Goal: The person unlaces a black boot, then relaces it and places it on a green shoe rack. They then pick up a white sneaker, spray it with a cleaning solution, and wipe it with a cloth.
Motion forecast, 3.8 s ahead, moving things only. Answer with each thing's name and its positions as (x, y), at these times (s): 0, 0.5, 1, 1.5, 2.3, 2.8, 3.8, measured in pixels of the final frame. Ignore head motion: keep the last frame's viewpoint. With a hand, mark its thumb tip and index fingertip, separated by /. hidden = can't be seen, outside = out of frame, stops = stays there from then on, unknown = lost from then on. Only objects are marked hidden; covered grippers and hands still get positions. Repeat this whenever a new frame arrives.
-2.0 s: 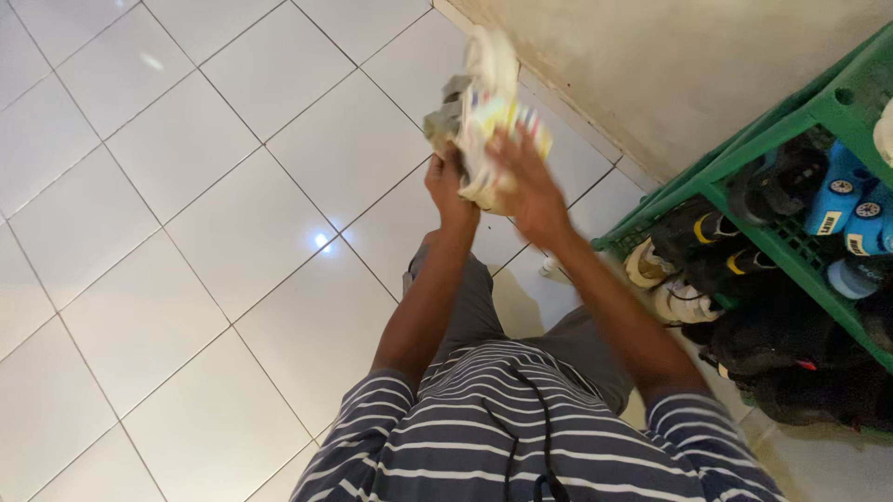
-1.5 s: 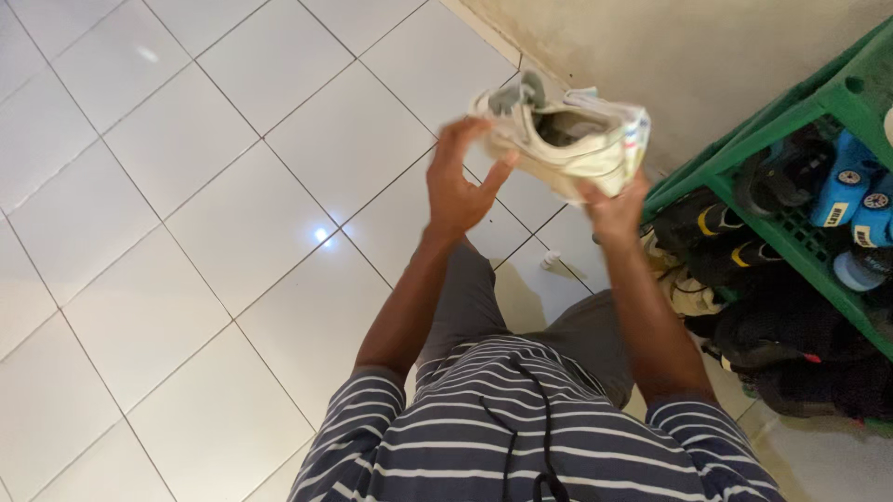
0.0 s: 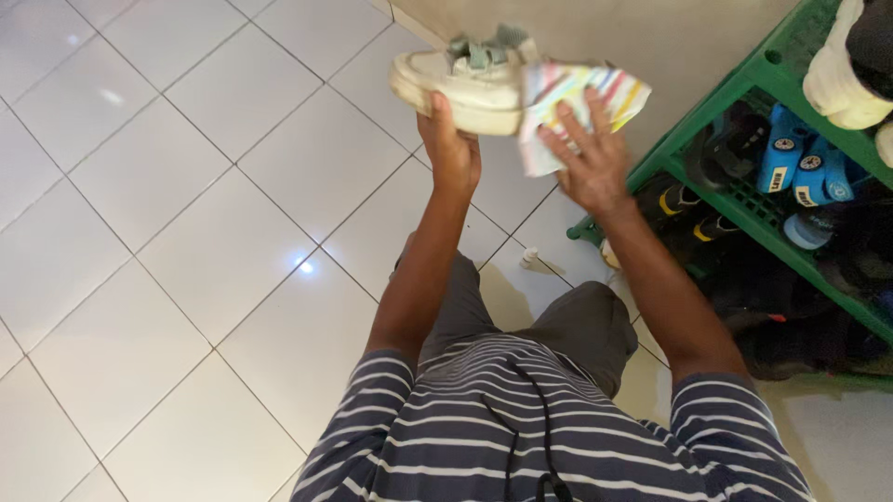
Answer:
white sneaker with grey laces: (481, 86) (456, 33) (537, 49) outside outside outside outside
colorful striped cloth: (579, 109) (550, 54) (622, 71) (796, 14) outside hidden outside
left hand: (441, 98)/(437, 71) (457, 41)/(461, 19) (511, 51)/(488, 34) outside outside outside outside
right hand: (557, 151)/(534, 125) (525, 115)/(506, 72) (576, 116)/(576, 64) (738, 75)/(750, 15) outside unknown

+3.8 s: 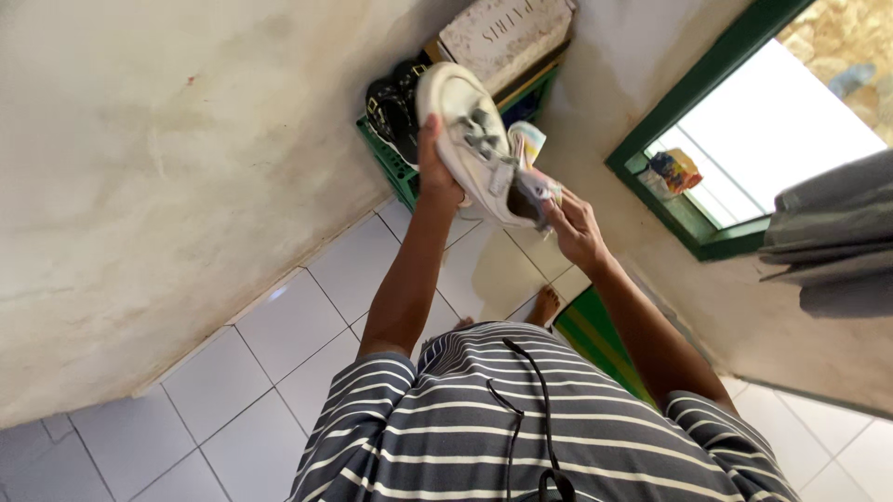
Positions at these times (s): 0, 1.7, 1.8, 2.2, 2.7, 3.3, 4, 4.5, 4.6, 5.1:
white sneaker with grey laces: (477, 146) (454, 127) (473, 127) (494, 155) (524, 196) (499, 173) (532, 186) (517, 223) (517, 228) (481, 217)
colorful striped cloth: (530, 165) (533, 155) (537, 176) (569, 201) (578, 123) (540, 242) (525, 224) (569, 131) (542, 148) (506, 264)
left hand: (427, 119)/(449, 104) (479, 157)/(487, 143) (454, 149)/(495, 138) (452, 148)/(505, 133) (495, 173)/(544, 175) (472, 171)/(505, 166) (515, 202)/(537, 199) (493, 207)/(537, 210) (495, 208)/(534, 209) (462, 213)/(495, 210)
right hand: (549, 202)/(535, 184) (507, 203)/(495, 165) (515, 218)/(499, 189) (567, 229)/(567, 215) (579, 157)/(571, 136) (553, 258)/(542, 263) (513, 256)/(508, 238) (568, 164)/(562, 165) (545, 175)/(540, 163) (505, 302)/(491, 283)

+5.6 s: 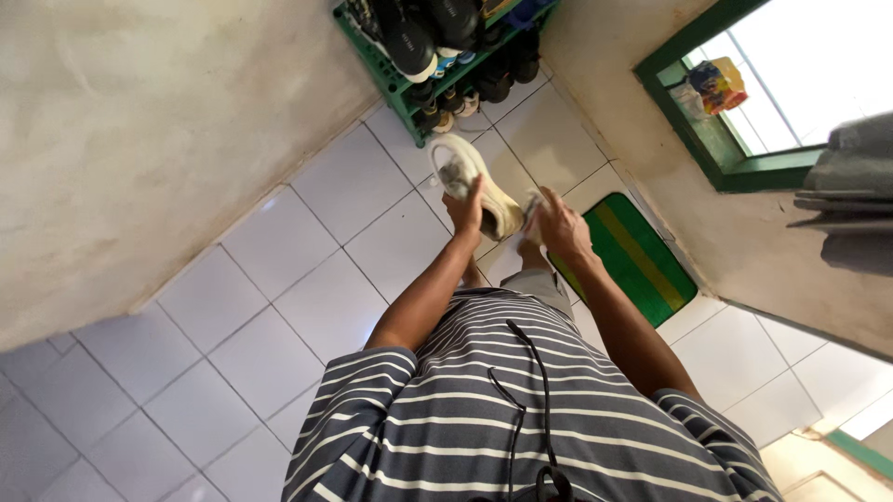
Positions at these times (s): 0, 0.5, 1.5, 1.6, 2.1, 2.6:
white sneaker with grey laces: (472, 184) (526, 179) (499, 172) (495, 174) (482, 184) (473, 193)
colorful striped cloth: (533, 216) (560, 255) (535, 215) (530, 216) (523, 192) (506, 202)
left hand: (480, 175)/(456, 181) (538, 188)/(498, 195) (509, 197)/(496, 189) (504, 197)/(492, 188) (487, 198)/(475, 192) (480, 188)/(460, 187)
right hand: (535, 214)/(536, 198) (539, 230)/(544, 202) (513, 200)/(514, 189) (508, 202)/(511, 191) (485, 191)/(486, 181) (497, 185)/(498, 164)

